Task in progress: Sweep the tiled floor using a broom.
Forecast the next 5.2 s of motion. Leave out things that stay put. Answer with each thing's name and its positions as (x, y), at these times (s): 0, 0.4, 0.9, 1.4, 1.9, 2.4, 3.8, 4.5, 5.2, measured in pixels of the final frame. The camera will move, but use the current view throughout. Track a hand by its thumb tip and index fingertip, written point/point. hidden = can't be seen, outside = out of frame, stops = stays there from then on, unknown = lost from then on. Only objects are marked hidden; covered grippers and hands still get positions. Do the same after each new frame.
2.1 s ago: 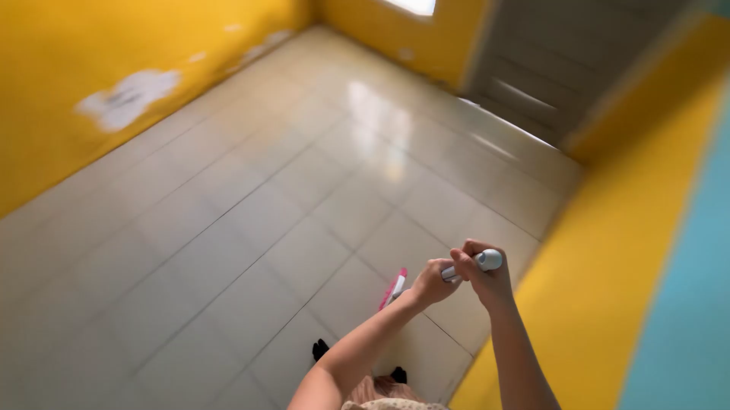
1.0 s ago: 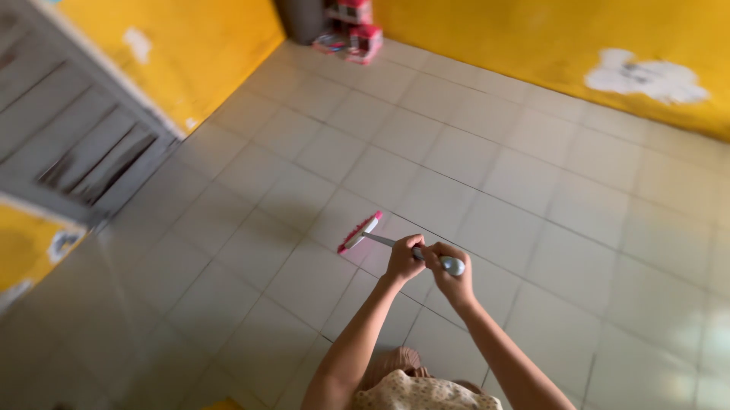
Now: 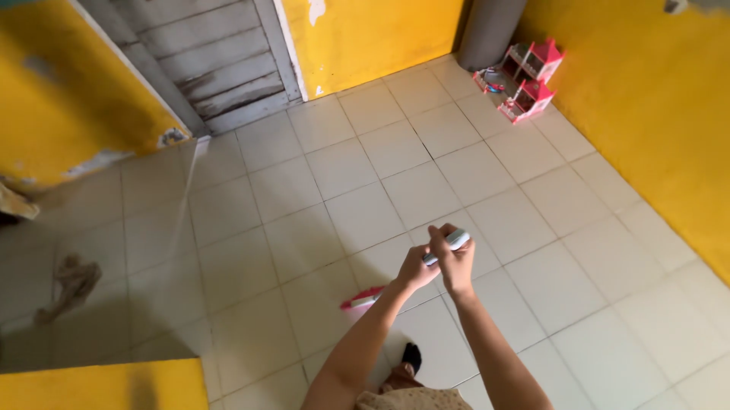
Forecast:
pink broom with pale blue handle: (374, 297) (371, 209) (349, 167) (341, 121) (370, 80) (384, 30) (410, 38) outside (419, 36)
left hand: (444, 260)/(442, 254) (420, 213)/(405, 221) (386, 184)/(382, 182) (387, 114)/(386, 115) (387, 96)/(386, 99) (425, 40)/(424, 40) (417, 74)/(421, 79) (404, 35)/(402, 37) (424, 70)/(432, 70)
right hand: (433, 230)/(437, 249) (404, 210)/(402, 215) (369, 168)/(370, 170) (365, 76)/(369, 89) (365, 33)/(367, 43) outside/(425, 5) (391, 13)/(392, 13) outside (422, 23)/(419, 26)

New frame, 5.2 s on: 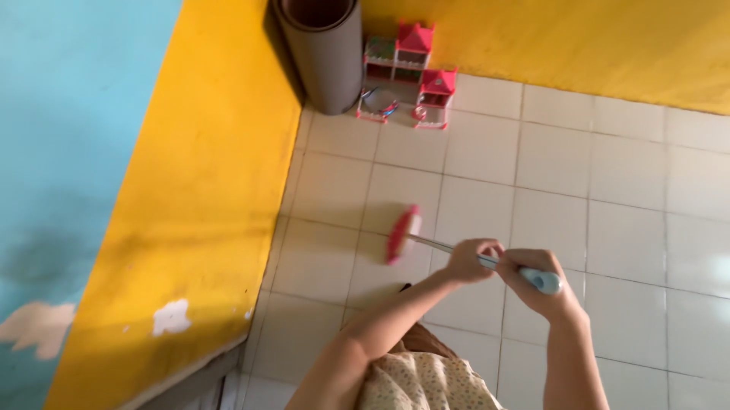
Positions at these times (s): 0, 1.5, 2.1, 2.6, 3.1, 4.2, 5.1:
pink broom with pale blue handle: (443, 247) (392, 193) (463, 194) (361, 164) (352, 167) (391, 164) (405, 168)
left hand: (493, 269)/(500, 260) (444, 221)/(443, 217) (486, 239)/(485, 236) (410, 193)/(409, 196) (397, 194)/(397, 194) (425, 210)/(431, 203) (442, 204)/(443, 201)
right hand: (502, 267)/(506, 275) (438, 221)/(440, 227) (454, 238)/(459, 231) (423, 203)/(422, 204) (411, 206)/(407, 203) (455, 207)/(450, 211) (457, 214)/(452, 209)

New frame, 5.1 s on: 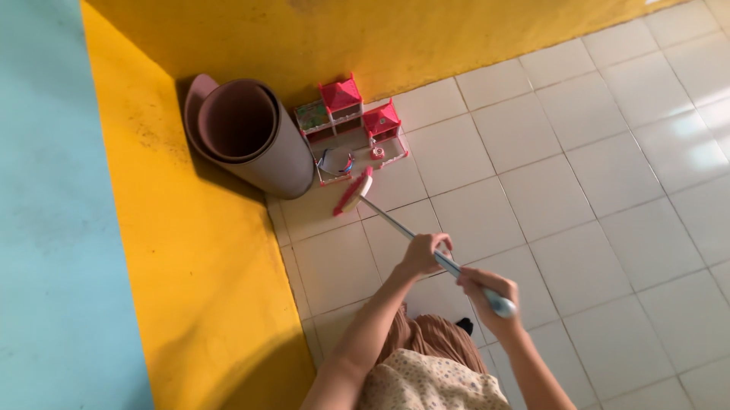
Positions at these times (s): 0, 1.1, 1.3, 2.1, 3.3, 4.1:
pink broom with pale blue handle: (401, 229) (345, 265) (373, 272) (483, 280) (545, 298) (354, 292)
left hand: (447, 256)/(448, 252) (391, 264)/(393, 262) (422, 269)/(422, 269) (525, 305)/(515, 299) (570, 322)/(568, 314) (395, 291)/(396, 289)
right hand: (465, 282)/(459, 275) (416, 286)/(409, 287) (449, 284)/(441, 286) (521, 368)/(536, 378) (577, 364)/(580, 363) (424, 325)/(423, 321)

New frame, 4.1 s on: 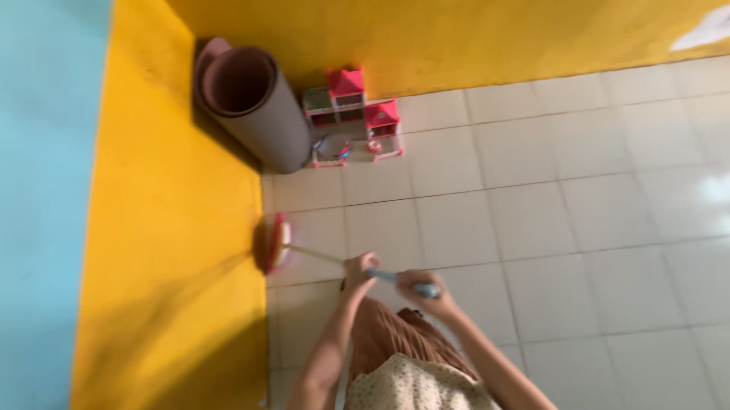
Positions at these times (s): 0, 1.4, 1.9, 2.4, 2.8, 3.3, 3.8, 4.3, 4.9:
pink broom with pale blue handle: (335, 260) (521, 316) (565, 364) outside outside outside outside outside outside
left hand: (376, 268)/(377, 266) (496, 353)/(493, 341) (526, 395)/(518, 380) outside outside outside outside outside outside
right hand: (400, 291)/(399, 288) (500, 338)/(503, 369) (493, 383)/(490, 396) outside outside outside outside outside outside

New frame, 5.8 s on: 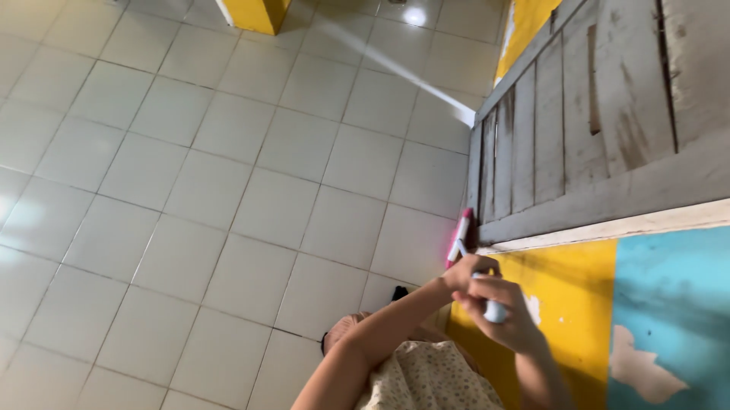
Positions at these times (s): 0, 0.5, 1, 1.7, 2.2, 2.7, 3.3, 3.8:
pink broom with pale blue handle: (464, 252) (369, 235) (372, 222) (460, 175) (366, 149) (463, 99) (420, 77) (428, 49)
left hand: (492, 286)/(497, 277) (411, 262)/(412, 258) (428, 252)/(430, 247) (497, 210)/(498, 205) (404, 168)/(403, 166) (526, 133)/(525, 128) (461, 104)/(462, 100) (477, 67)/(473, 66)
right hand: (461, 298)/(477, 307) (422, 274)/(421, 280) (466, 275)/(460, 273) (490, 197)/(497, 202) (428, 159)/(427, 164) (545, 58)/(546, 56) (480, 43)/(481, 54) (524, 15)/(517, 21)

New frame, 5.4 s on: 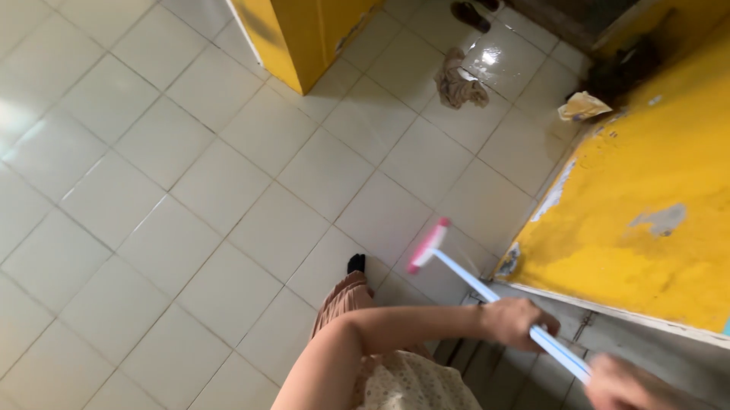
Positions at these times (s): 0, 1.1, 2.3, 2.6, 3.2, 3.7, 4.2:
pink broom with pale blue handle: (484, 290) (318, 166) (351, 110) (319, 108) (395, 21) (339, 32) (322, 55)
left hand: (539, 346)/(544, 333) (371, 179)/(371, 174) (396, 125)/(393, 122) (368, 118)/(366, 115) (445, 37)/(444, 30) (377, 58)/(374, 56) (376, 65)/(375, 62)

